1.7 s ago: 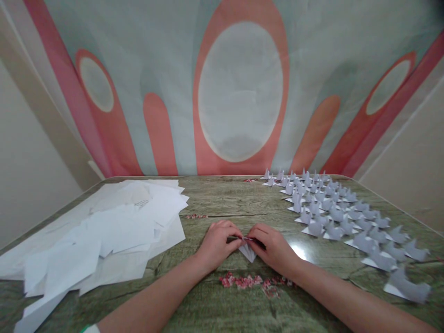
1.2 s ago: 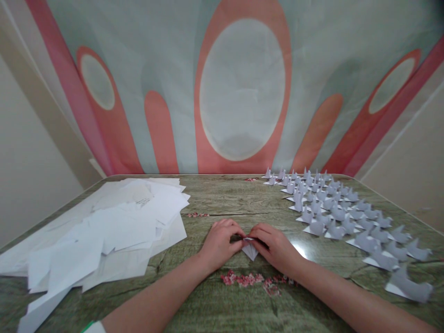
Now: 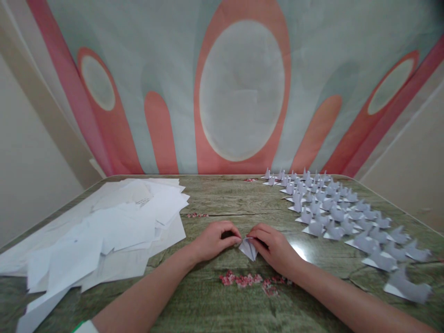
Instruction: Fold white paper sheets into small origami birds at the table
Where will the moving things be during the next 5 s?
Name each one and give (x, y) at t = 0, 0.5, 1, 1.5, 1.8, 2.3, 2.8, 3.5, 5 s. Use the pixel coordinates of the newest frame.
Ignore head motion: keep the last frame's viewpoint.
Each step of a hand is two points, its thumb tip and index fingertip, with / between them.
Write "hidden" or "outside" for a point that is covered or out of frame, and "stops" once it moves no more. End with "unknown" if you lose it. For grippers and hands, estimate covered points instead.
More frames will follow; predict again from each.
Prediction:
left hand: (241, 241)/(243, 242) (247, 244)/(246, 242) (247, 243)/(248, 242) (246, 242)/(246, 245) (245, 243)/(244, 246) (244, 244)/(241, 248) (243, 245)/(241, 247) (247, 250)/(242, 248) (244, 267)/(252, 254)
right hand: (251, 239)/(246, 241) (251, 241)/(245, 244) (250, 241)/(244, 244) (253, 242)/(244, 244) (254, 245)/(245, 244) (250, 245)/(246, 245) (250, 245)/(246, 246) (256, 243)/(250, 242) (255, 250)/(248, 248)

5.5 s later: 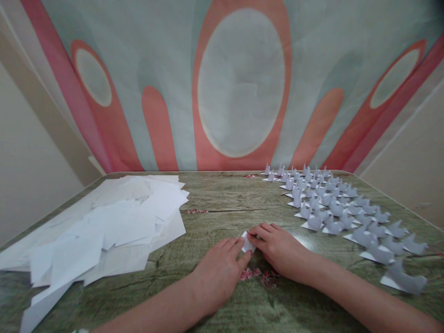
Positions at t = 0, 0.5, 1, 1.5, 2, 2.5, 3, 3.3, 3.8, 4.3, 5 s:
left hand: (242, 272)/(252, 254) (232, 264)/(252, 230) (228, 264)/(250, 228) (241, 245)/(249, 233) (245, 251)/(250, 234) (243, 244)/(247, 241) (244, 244)/(246, 242) (243, 241)/(248, 240) (243, 248)/(249, 239) stops
right hand: (259, 249)/(247, 240) (254, 254)/(248, 242) (255, 263)/(245, 250) (252, 247)/(254, 240) (249, 252)/(251, 241) (255, 240)/(248, 242) (257, 238)/(248, 235) (253, 241)/(249, 239) (261, 239)/(249, 232) (257, 236)/(257, 238) (256, 241)/(254, 240)

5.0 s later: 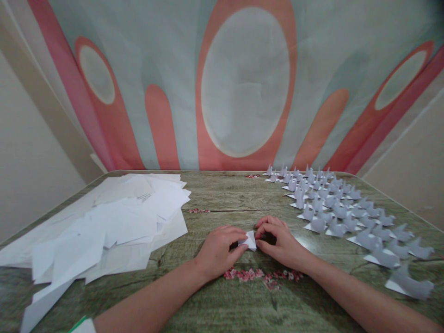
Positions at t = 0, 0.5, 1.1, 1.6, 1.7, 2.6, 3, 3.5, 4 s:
right hand: (258, 241)/(257, 241) (258, 241)/(257, 241) (258, 247)/(253, 231) (257, 248)/(250, 235) (257, 249)/(250, 237) stops

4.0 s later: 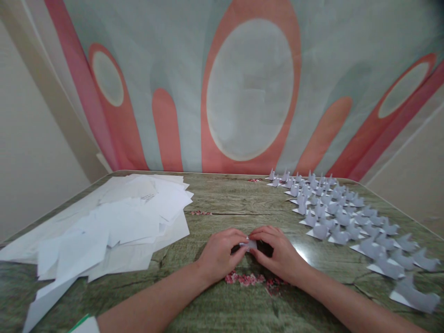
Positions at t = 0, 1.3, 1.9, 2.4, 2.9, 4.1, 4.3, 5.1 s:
left hand: (247, 249)/(253, 245) (245, 252)/(252, 247) (239, 251)/(251, 246) (243, 249)/(246, 243) (239, 245)/(242, 245) (237, 244)/(245, 238) (237, 248)/(244, 238) (244, 248)/(242, 236)
right hand: (254, 250)/(249, 242) (255, 251)/(250, 253) (257, 251)/(250, 244) (255, 249)/(251, 242) (251, 250)/(251, 242) (250, 253)/(249, 242) stops

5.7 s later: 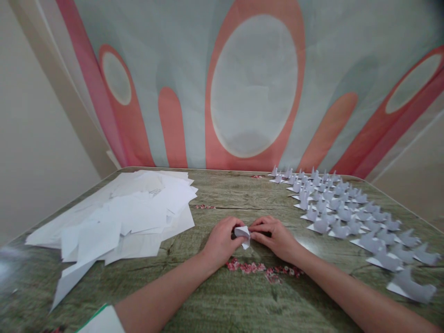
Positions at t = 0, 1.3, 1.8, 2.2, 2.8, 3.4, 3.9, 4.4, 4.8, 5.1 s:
left hand: (244, 239)/(245, 230) (244, 238)/(247, 229) (246, 237)/(250, 229) (248, 232)/(251, 229) (247, 233)/(254, 229) (252, 243)/(253, 231) (250, 242)/(253, 232) (248, 241)/(253, 236) stops

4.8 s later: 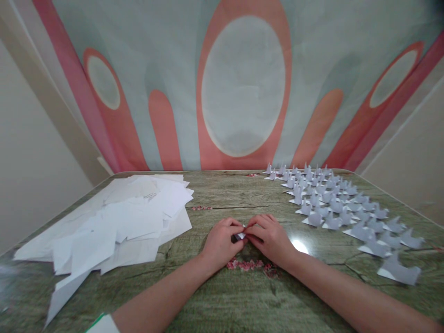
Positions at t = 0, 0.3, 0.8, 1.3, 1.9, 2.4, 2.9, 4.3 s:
left hand: (245, 241)/(249, 237) (244, 240)/(249, 236) (244, 240)/(242, 242) (244, 242)/(244, 243) (239, 255)/(246, 244) (240, 261)/(246, 250) (229, 242)/(239, 233) (236, 238)/(240, 235)
right hand: (248, 234)/(244, 235) (247, 235)/(244, 237) (248, 237)/(247, 239) (251, 236)/(248, 236) (253, 241)/(250, 238) (256, 245)/(250, 242) (253, 250)/(247, 246) (249, 246)/(241, 243)

